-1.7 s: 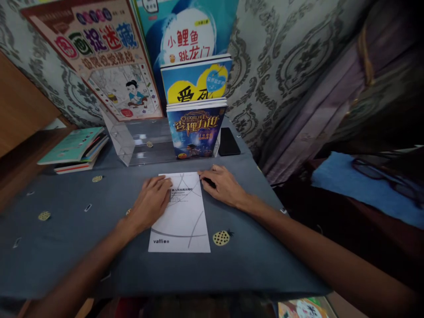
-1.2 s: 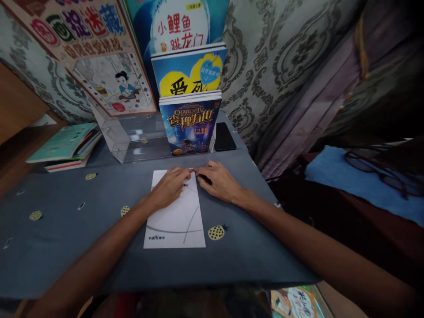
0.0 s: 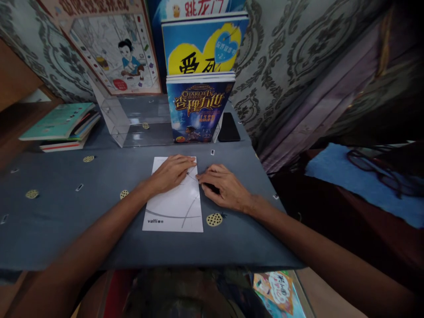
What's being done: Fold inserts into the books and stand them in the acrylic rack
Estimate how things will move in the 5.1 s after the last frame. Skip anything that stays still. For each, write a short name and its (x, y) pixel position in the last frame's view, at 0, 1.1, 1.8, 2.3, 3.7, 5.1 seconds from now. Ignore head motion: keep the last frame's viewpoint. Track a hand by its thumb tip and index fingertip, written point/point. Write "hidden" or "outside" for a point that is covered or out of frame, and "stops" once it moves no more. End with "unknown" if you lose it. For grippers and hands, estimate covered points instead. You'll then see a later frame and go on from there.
white Vatti booklet: (174, 193) (174, 192) (165, 179) (164, 179) (150, 196) (151, 198)
left hand: (187, 169)/(198, 166) (184, 186)/(199, 184) (170, 172)/(185, 166) (171, 173)/(186, 168) (168, 175)/(170, 176) (165, 176)/(167, 176)
right hand: (203, 185)/(196, 186) (203, 198)/(198, 201) (194, 188)/(184, 187) (197, 211)/(188, 209) (187, 249)/(168, 246) (197, 190)/(186, 187)

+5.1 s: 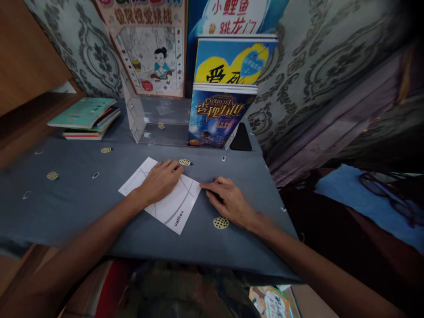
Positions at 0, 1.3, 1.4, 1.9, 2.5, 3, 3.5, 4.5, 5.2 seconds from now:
white Vatti booklet: (161, 193) (144, 190) (146, 188) (151, 186) (154, 183) (155, 171) (136, 149) outside (134, 13)
left hand: (177, 174)/(178, 174) (113, 171)/(110, 167) (114, 170)/(112, 166) (129, 166)/(126, 167) (138, 166)/(130, 177) (130, 158)/(142, 161) (114, 142)/(125, 147) outside (90, 10)/(95, 12)
right hand: (208, 192)/(197, 188) (176, 222)/(171, 226) (173, 220)/(168, 224) (168, 213)/(168, 217) (169, 211)/(164, 210) (176, 177)/(178, 150) (160, 162)/(149, 159) outside/(164, 12) (164, 17)/(170, 30)

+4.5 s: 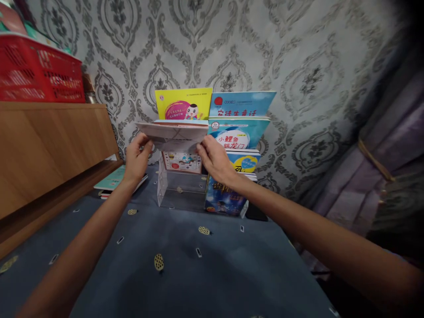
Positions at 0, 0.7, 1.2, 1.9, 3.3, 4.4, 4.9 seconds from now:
white Vatti booklet: (174, 137) (179, 140) (180, 140) (183, 151) stops
left hand: (155, 140)/(155, 143) (161, 144)/(161, 143) (163, 144)/(163, 144) (163, 151)/(165, 151) (163, 161)/(161, 154) (122, 192)/(129, 183) (124, 192)/(128, 184)
right hand: (197, 146)/(200, 152) (197, 147)/(199, 152) (197, 146)/(199, 150) (202, 148)/(199, 131) (204, 157)/(198, 133) (198, 250)/(187, 249) (197, 252)/(188, 252)

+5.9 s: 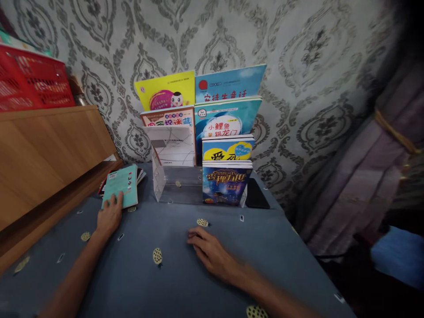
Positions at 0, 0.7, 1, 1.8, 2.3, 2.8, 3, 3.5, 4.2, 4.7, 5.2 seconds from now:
teal paperback book: (121, 186) (122, 182) (123, 179) (123, 201) (131, 217) (132, 230) (135, 234) (149, 255) (188, 266) (210, 260) (210, 259)
left hand: (118, 205)/(121, 192) (130, 188)/(129, 178) (129, 185)/(128, 177) (130, 212)/(129, 200) (133, 200)/(128, 194) (132, 206)/(128, 200) (134, 210)/(129, 203) (148, 221)/(142, 213) (188, 230)/(185, 216) (208, 226)/(205, 212) (184, 211)/(190, 205)
right hand: (195, 246)/(186, 245) (195, 246)/(186, 244) (195, 245)/(186, 244) (195, 246)/(186, 245) (195, 247)/(186, 246) (195, 246)/(186, 245) (196, 244)/(186, 245) (198, 239)/(188, 237) (220, 230)/(210, 219) (228, 225)/(219, 215) (226, 225)/(217, 218)

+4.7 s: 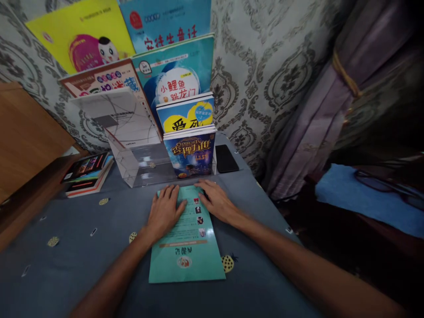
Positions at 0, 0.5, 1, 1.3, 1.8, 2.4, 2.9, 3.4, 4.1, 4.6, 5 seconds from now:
left hand: (181, 199)/(178, 187) (156, 191)/(163, 184) (151, 192)/(158, 182) (151, 192)/(159, 182) (157, 191)/(161, 185) (159, 191)/(164, 189) (161, 191)/(166, 189) (192, 196)/(196, 187) (197, 200)/(203, 193) (199, 217)/(212, 210) (208, 283)/(217, 250)
right hand: (200, 194)/(191, 186) (198, 195)/(190, 190) (167, 205)/(160, 202) (158, 206)/(152, 202) (164, 206)/(159, 199) (188, 200)/(181, 194) (202, 186)/(192, 185) (203, 181)/(196, 179) (204, 182)/(196, 181) (203, 187)/(195, 185) (203, 189)/(194, 187)

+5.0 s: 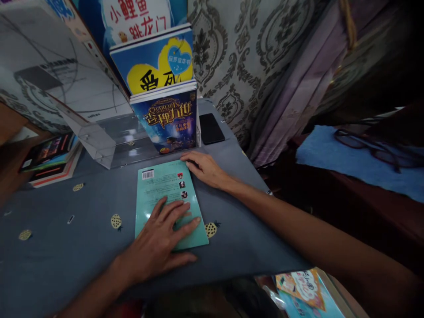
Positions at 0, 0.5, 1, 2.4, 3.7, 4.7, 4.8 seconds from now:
teal paperback book: (168, 203) (167, 198) (167, 187) (166, 187) (167, 187) (171, 247) (171, 252)
left hand: (193, 249)/(201, 220) (189, 240)/(199, 220) (187, 224)/(197, 205) (180, 233)/(198, 218) (142, 236)/(147, 216) (126, 299)/(144, 277) unknown
right hand: (186, 163)/(178, 162) (186, 165)/(177, 164) (188, 164)/(178, 163) (186, 167)/(178, 163) (184, 169)/(175, 164) (192, 224)/(179, 210) (191, 231)/(180, 214)

